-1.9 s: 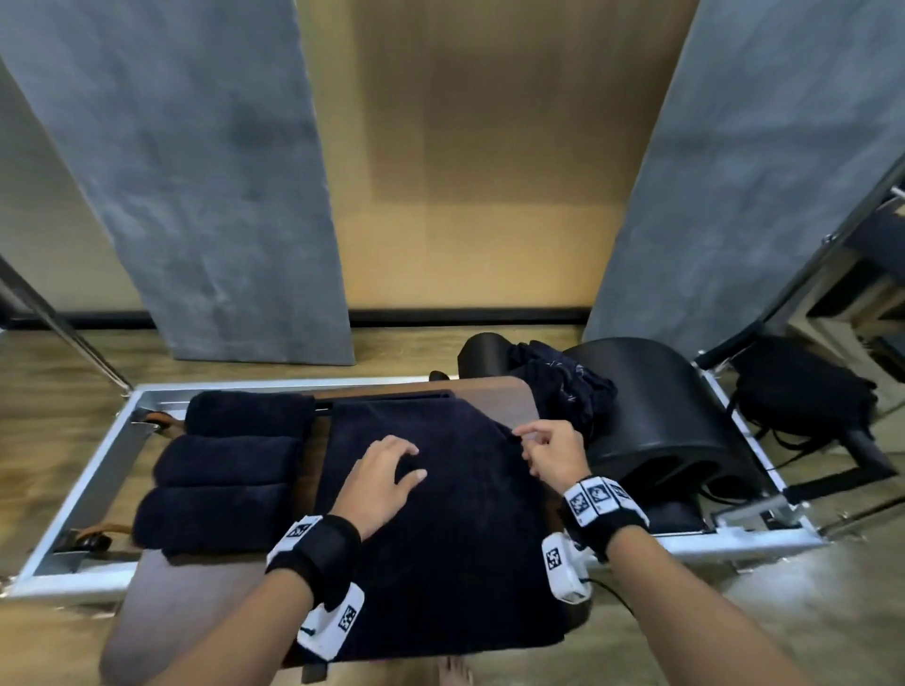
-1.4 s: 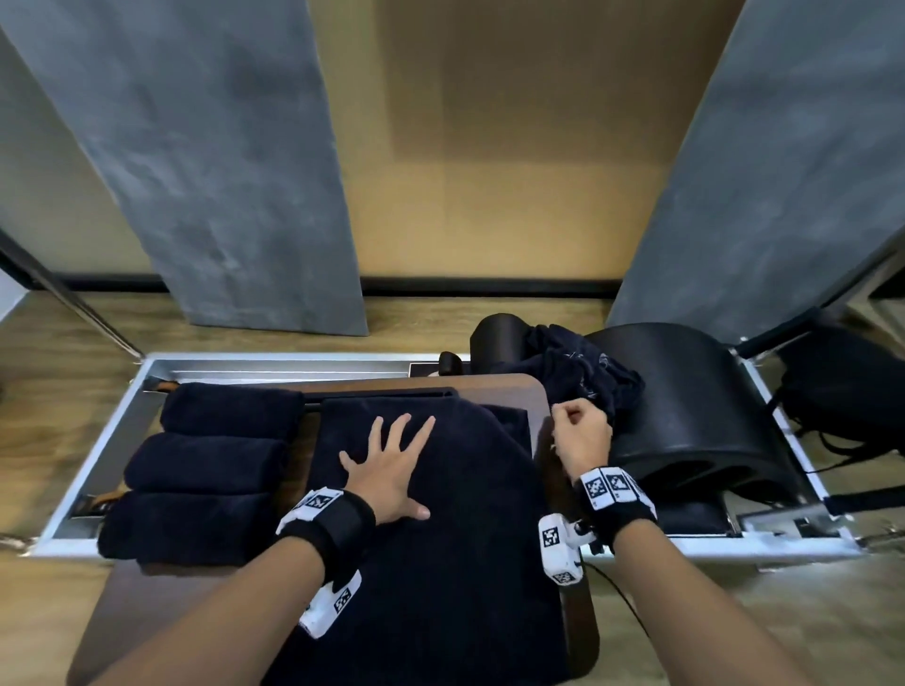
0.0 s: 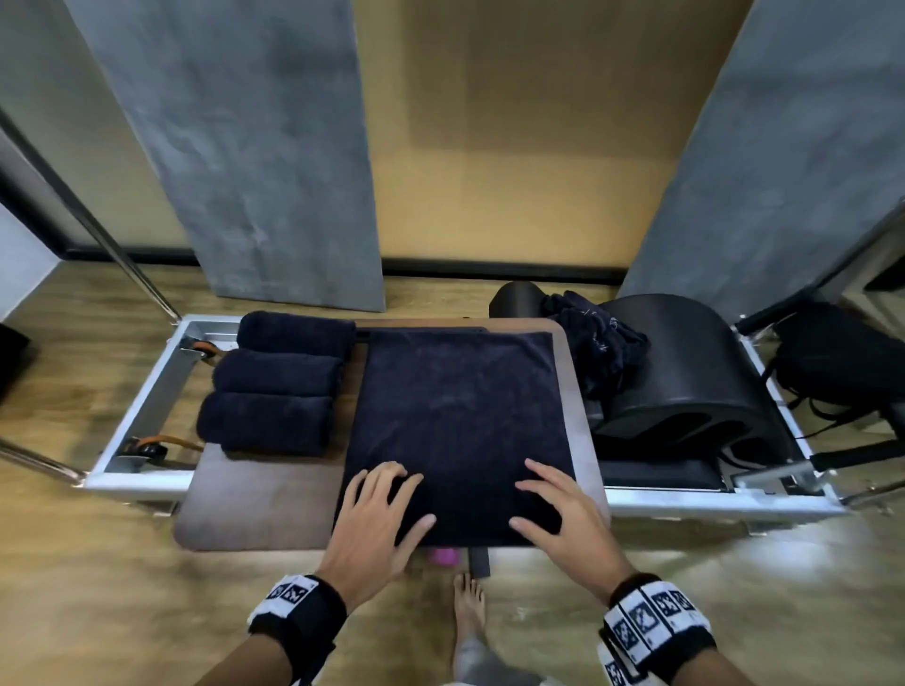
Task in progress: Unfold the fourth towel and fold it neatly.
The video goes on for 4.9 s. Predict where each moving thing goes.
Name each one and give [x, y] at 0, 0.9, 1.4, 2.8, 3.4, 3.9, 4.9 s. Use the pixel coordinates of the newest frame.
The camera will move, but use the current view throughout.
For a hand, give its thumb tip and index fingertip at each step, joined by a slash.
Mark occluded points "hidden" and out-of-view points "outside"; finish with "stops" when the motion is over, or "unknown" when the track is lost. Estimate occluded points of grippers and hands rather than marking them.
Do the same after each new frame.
dark navy towel with white logo: [460, 429] [468, 445] [480, 428] [460, 447] [464, 454] [465, 440] [470, 430]
left hand: [430, 518]/[417, 482] [379, 439]/[380, 437] [426, 366]/[424, 353] [400, 537]/[419, 536] [418, 502]/[406, 501] [440, 492]/[441, 485] [438, 443]/[440, 447]
right hand: [514, 522]/[514, 486] [569, 464]/[567, 453] [559, 380]/[549, 369] [494, 539]/[478, 522] [478, 545]/[484, 539] [483, 495]/[487, 486] [470, 487]/[484, 456]

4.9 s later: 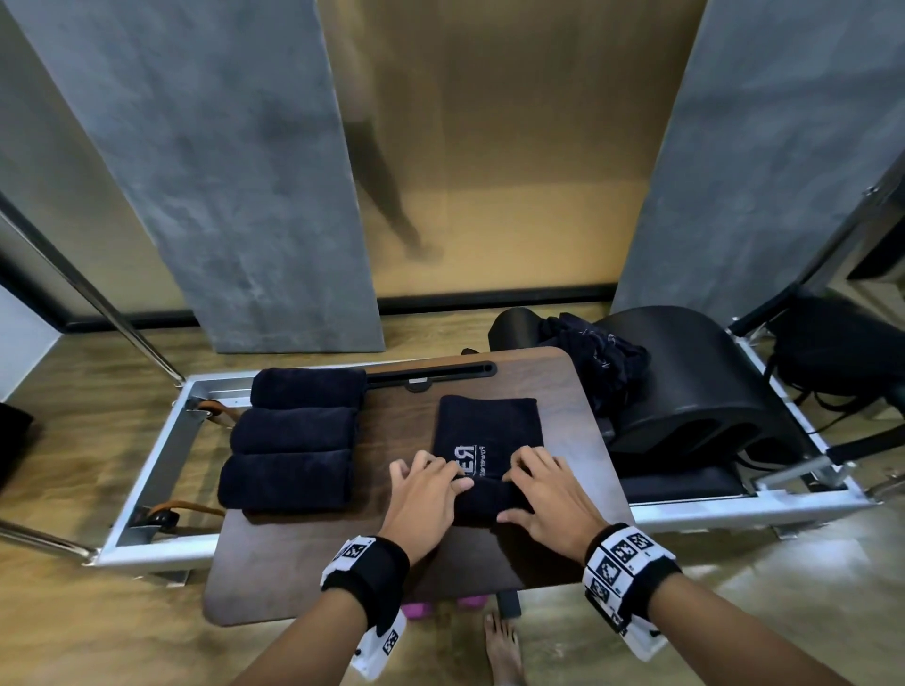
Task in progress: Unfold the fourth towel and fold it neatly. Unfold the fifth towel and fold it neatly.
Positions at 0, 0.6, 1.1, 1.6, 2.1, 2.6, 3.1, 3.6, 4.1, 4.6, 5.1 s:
dark navy towel with white logo: [488, 461] [486, 452] [486, 432] [489, 417] [469, 400] [322, 387] [311, 393] [302, 389] stops
left hand: [458, 478]/[460, 482] [468, 454]/[460, 442] [475, 424]/[457, 408] [468, 386]/[443, 401] [440, 369]/[422, 379] [278, 349]/[264, 362] [247, 384]/[256, 379] [316, 373]/[324, 378] [605, 451]/[595, 459] [711, 435]/[698, 440] [633, 364]/[625, 365]
right hand: [495, 519]/[504, 486] [492, 493]/[494, 445] [509, 425]/[513, 417] [512, 379]/[527, 397] [491, 370]/[492, 370] [343, 370]/[371, 361] [314, 378]/[352, 373] [382, 389]/[385, 383] [638, 461]/[627, 464] [754, 457]/[741, 461] [688, 354]/[681, 359]

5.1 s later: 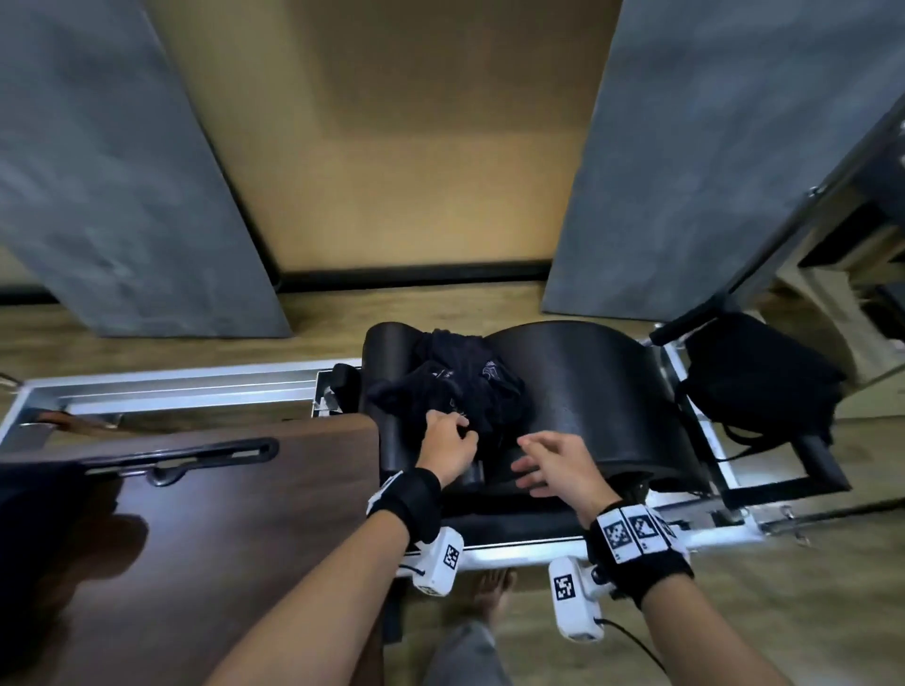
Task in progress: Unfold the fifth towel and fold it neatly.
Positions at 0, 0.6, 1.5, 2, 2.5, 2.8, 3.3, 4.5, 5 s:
dark navy towel with white logo: [455, 385] [459, 372] [563, 522] outside outside outside outside [216, 609] [224, 605]
left hand: [471, 436]/[467, 431] [478, 380]/[480, 385] [589, 550]/[569, 543] outside outside outside outside [66, 457]/[76, 467] [135, 468]/[133, 446]
right hand: [524, 439]/[516, 444] [503, 393]/[496, 372] [694, 520]/[679, 530] outside outside outside outside [328, 427]/[326, 428] [333, 451]/[340, 424]

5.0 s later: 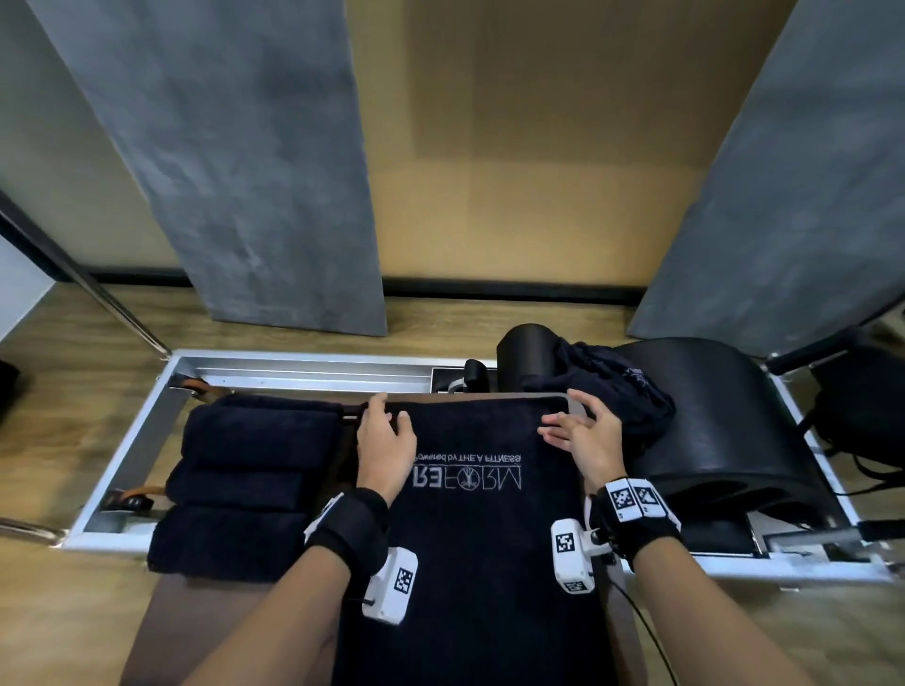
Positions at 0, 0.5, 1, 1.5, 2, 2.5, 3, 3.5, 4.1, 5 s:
dark navy towel with white logo: [474, 545] [464, 580] [461, 629] [460, 607] [469, 567] [460, 583] [455, 618] [455, 604] [458, 586] [489, 505]
left hand: [400, 415]/[388, 398] [382, 586]/[383, 602] outside [375, 573]/[373, 577] [404, 513]/[395, 477] [389, 631]/[359, 631] [308, 608]/[306, 575] outside [337, 592]/[321, 604] [387, 442]/[393, 412]
right hand: [564, 421]/[569, 398] [560, 579]/[555, 571] outside [557, 563]/[564, 577] [533, 481]/[534, 465] [551, 629]/[573, 625] [582, 603]/[591, 579] [545, 681]/[545, 628] [569, 671]/[561, 644] [560, 416]/[562, 417]

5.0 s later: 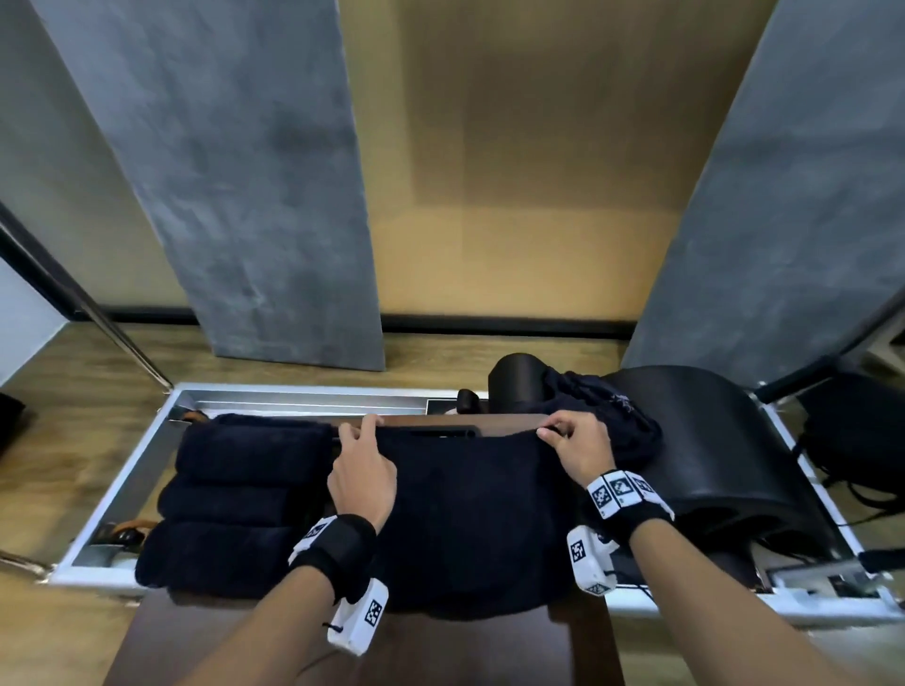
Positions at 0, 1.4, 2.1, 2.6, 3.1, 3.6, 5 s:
dark navy towel with white logo: [470, 519] [477, 512] [460, 506] [457, 593] [452, 477] [445, 572] [447, 578]
left hand: [372, 458]/[379, 429] [363, 442]/[369, 441] [227, 451]/[231, 447] [190, 459]/[194, 470] [203, 480]/[228, 498] [327, 651]/outside [453, 599]/[446, 474]
right hand: [539, 433]/[540, 434] [583, 452]/[587, 449] [696, 463]/[691, 463] [723, 495]/[718, 501] [687, 534]/[677, 532] [574, 672]/outside [540, 450]/[549, 463]

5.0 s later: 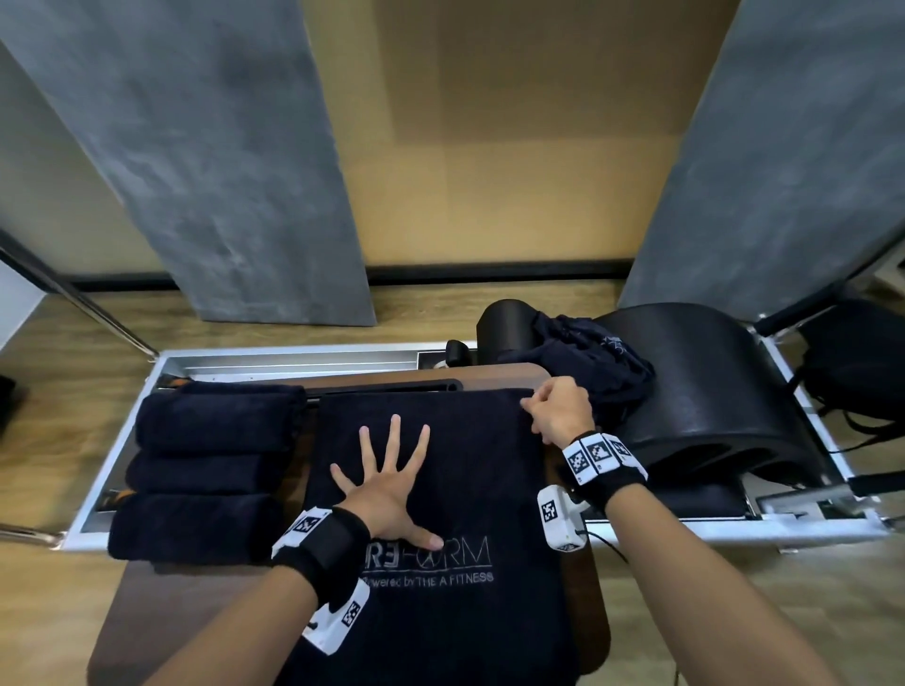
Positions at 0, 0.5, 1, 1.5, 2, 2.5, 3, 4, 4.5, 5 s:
dark navy towel with white logo: [436, 530] [430, 520] [430, 520] [442, 541] [458, 502] [445, 509] [442, 507] [443, 507] [443, 503] [441, 497]
left hand: [436, 554]/[426, 432] [402, 580]/[396, 513] outside/[341, 634] [285, 643]/[293, 630] [348, 455]/[338, 434] [457, 563]/[442, 553] [412, 630]/[407, 554] [372, 636]/[370, 633] [375, 616]/[361, 624] [404, 615]/[410, 600]
right hand: [524, 401]/[533, 413] [485, 558]/[478, 542] outside/[504, 659] [544, 638]/[538, 631] [540, 452]/[544, 444] [536, 495]/[517, 497] outside/[437, 640] [465, 652]/[455, 647] [483, 651]/[459, 626] [448, 624]/[456, 608]

